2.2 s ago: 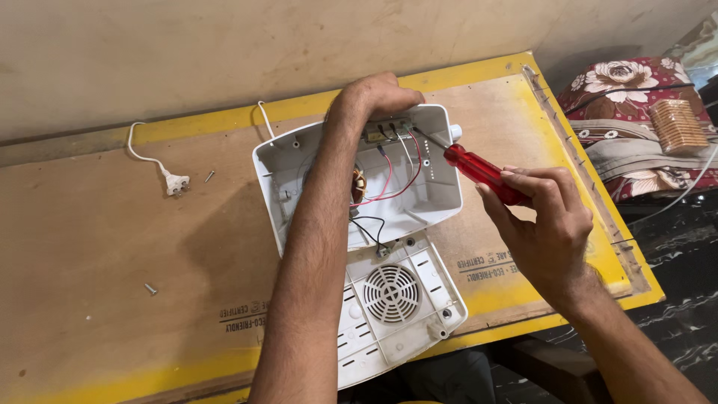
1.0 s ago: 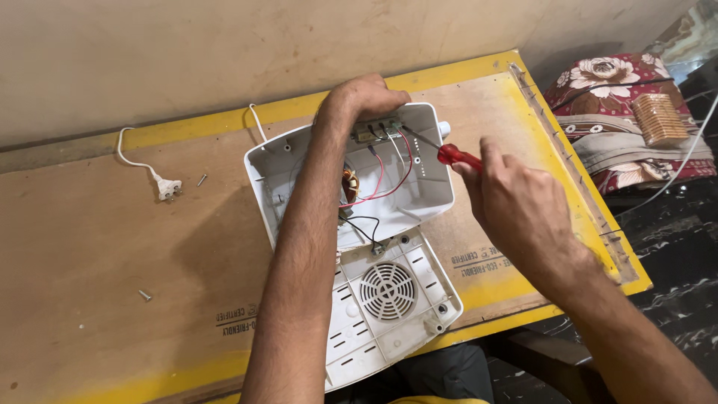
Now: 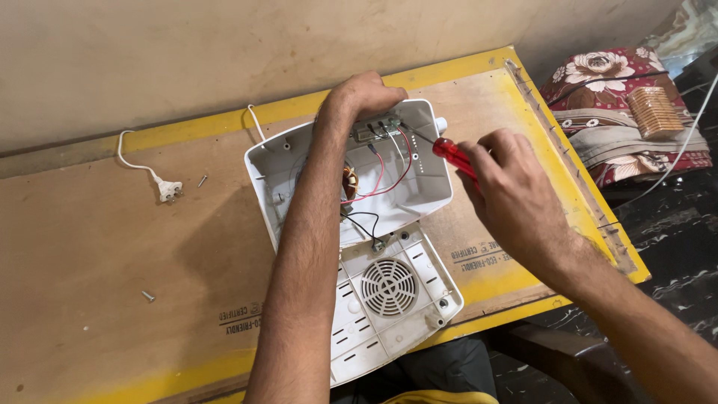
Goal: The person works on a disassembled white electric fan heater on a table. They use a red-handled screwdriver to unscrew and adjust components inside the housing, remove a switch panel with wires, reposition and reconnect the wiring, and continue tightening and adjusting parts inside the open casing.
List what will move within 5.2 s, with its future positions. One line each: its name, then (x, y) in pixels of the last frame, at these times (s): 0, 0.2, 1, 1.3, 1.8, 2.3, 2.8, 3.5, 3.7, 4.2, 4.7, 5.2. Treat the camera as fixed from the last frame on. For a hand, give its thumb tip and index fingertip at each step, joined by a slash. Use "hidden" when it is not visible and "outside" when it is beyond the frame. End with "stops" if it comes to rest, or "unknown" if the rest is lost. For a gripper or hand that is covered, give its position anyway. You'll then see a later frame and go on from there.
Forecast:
red-handled screwdriver: (449, 153) (457, 149) (448, 151) (446, 156) (443, 151) (447, 145) (452, 134) (454, 127) (448, 127) (435, 134) (452, 122) (449, 124)
left hand: (398, 99)/(380, 103) (398, 97)/(379, 101) (396, 98)/(380, 101) (423, 90)/(382, 104) (376, 143)/(388, 116) (373, 136)/(391, 112) (376, 135)/(390, 113) (375, 133)/(389, 112) (378, 134)/(390, 111) (375, 135)/(390, 112) (376, 136)/(391, 110) (377, 144)/(392, 112)
right hand: (461, 173)/(463, 143) (465, 173)/(488, 153) (464, 166)/(462, 140) (448, 171)/(465, 161) (456, 166)/(444, 148) (462, 165)/(450, 141) (462, 150)/(470, 110) (472, 111)/(494, 81) (451, 117)/(484, 102) (443, 152)/(445, 130) (475, 116)/(486, 116) (455, 135)/(478, 96)

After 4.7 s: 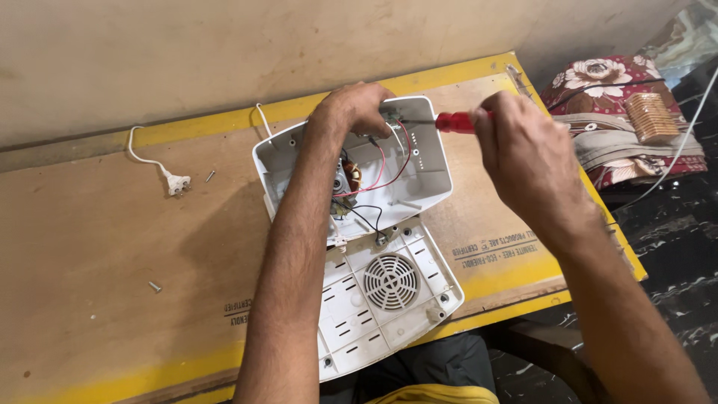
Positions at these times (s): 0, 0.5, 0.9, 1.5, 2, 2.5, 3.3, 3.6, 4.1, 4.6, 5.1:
red-handled screwdriver: (454, 122) (451, 123) (449, 127) (448, 120) (439, 123) (437, 118) (443, 123) (458, 134) (538, 177) (478, 210) (472, 212)
left hand: (379, 137)/(394, 112) (380, 144)/(395, 114) (380, 140)/(396, 109) (395, 148)/(423, 84) (403, 130)/(429, 122) (415, 132)/(424, 122) (417, 134)/(424, 124) (410, 119)/(425, 107) (381, 107)/(390, 94) (378, 140)/(378, 115) (371, 125)/(367, 120)
right hand: (476, 116)/(487, 116) (457, 134)/(479, 96) (455, 141)/(480, 96) (473, 129)/(481, 104) (459, 149)/(455, 135) (456, 128)/(458, 112) (459, 137)/(453, 117) (469, 141)/(479, 116) (588, 158)/(594, 158) (502, 188)/(508, 185) (410, 132)/(420, 128)

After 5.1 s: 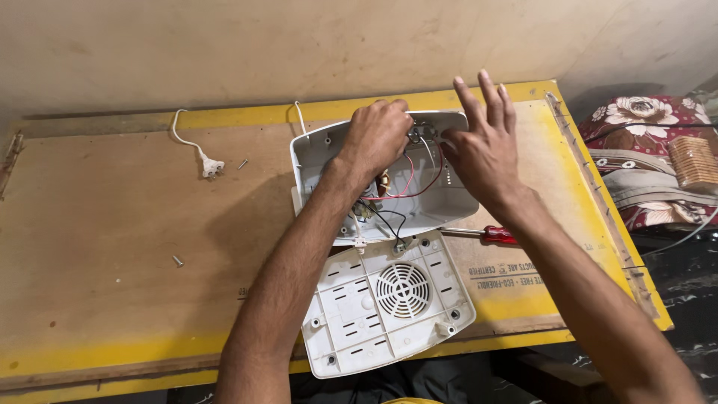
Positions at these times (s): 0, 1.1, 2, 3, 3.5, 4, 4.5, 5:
push-button switch panel with wires: (415, 132) (416, 136) (421, 146) (432, 185) (435, 194) (430, 214) (423, 229) (424, 226)
small dark screw: hidden hidden (501, 149) (480, 210) hidden hidden hidden hidden
left hand: (402, 135)/(398, 130) (404, 149)/(401, 131) (413, 165)/(404, 149) (419, 198)/(430, 186) (416, 221)/(433, 203) (413, 252)/(395, 200) (404, 248)/(404, 215) (395, 247)/(403, 221)
right hand: (439, 146)/(450, 145) (438, 143)/(445, 137) (500, 159)/(509, 152) (487, 191)/(481, 183) (447, 210)/(436, 197) (439, 231)/(434, 199) (434, 246)/(427, 212) (432, 241)/(428, 210)

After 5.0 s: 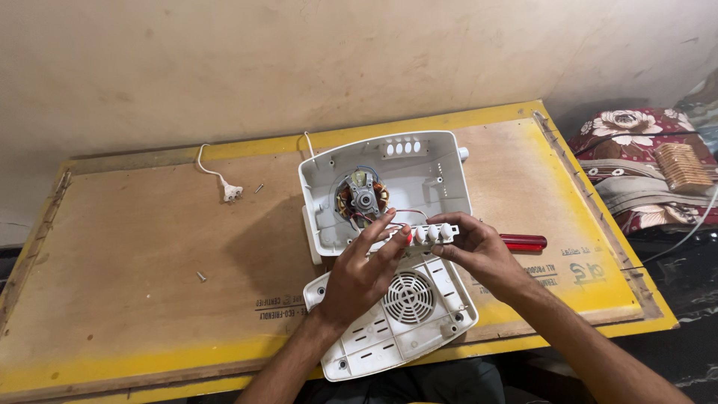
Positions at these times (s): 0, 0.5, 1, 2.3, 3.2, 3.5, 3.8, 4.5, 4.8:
push-button switch panel with wires: (426, 236) (427, 236) (427, 237) (392, 227) (394, 267) (393, 260) (392, 257) (392, 237) (390, 237)
left hand: (401, 257)/(406, 231) (395, 260)/(409, 234) (396, 259)/(407, 235) (377, 243)/(375, 214) (378, 279)/(387, 247) (378, 274)/(383, 243) (373, 270)/(382, 241) (378, 250)/(381, 224) (377, 250)/(379, 224)
right hand: (436, 252)/(431, 224) (437, 253)/(431, 224) (437, 254)/(432, 226) (481, 197)/(474, 193) (432, 237)/(419, 234) (421, 234)/(413, 230) (413, 234)/(404, 229) (499, 225)/(505, 221) (493, 224)/(487, 214)

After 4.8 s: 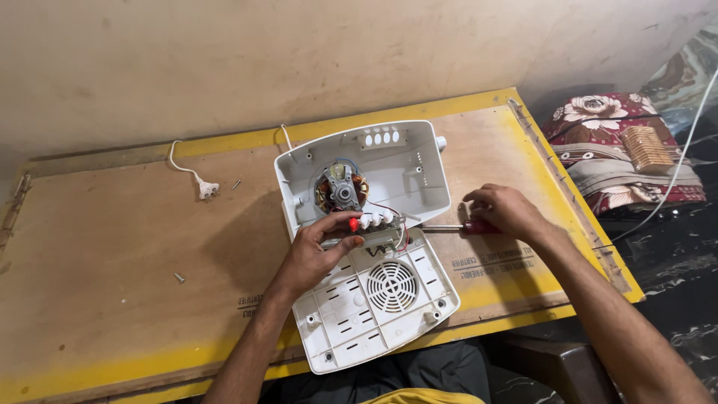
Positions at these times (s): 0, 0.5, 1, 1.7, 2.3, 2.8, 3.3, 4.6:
push-button switch panel with wires: (372, 228) (375, 226) (379, 224) (413, 242) (416, 247) (416, 251) (416, 254) (407, 249)
left hand: (360, 241)/(361, 215) (362, 241)/(363, 214) (367, 239)/(366, 212) (401, 261)/(395, 232) (396, 264)/(388, 228) (391, 262)/(397, 236) (392, 270)/(399, 239) (390, 261)/(393, 234)
right hand: (473, 211)/(467, 201) (469, 220)/(472, 213) (493, 214)/(486, 206) (410, 282)/(405, 238) (417, 273)/(403, 244) (421, 262)/(437, 221) (413, 263)/(418, 236) (429, 253)/(417, 232)

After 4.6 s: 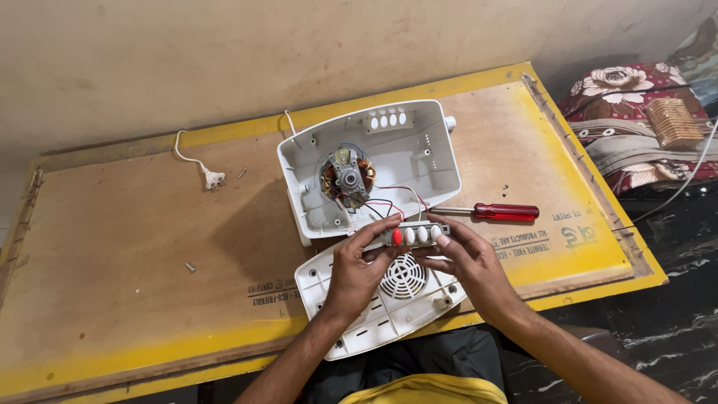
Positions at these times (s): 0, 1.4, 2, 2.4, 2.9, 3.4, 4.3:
left hand: (399, 247)/(401, 220) (406, 253)/(405, 228) (408, 259)/(408, 236) (411, 259)/(409, 234) (410, 261)/(407, 233) (399, 247)/(397, 215) (403, 245)/(401, 216)
right hand: (438, 238)/(426, 217) (434, 241)/(427, 224) (423, 250)/(430, 225) (419, 255)/(430, 226) (416, 256)/(430, 225) (425, 254)/(424, 220) (429, 245)/(430, 213)

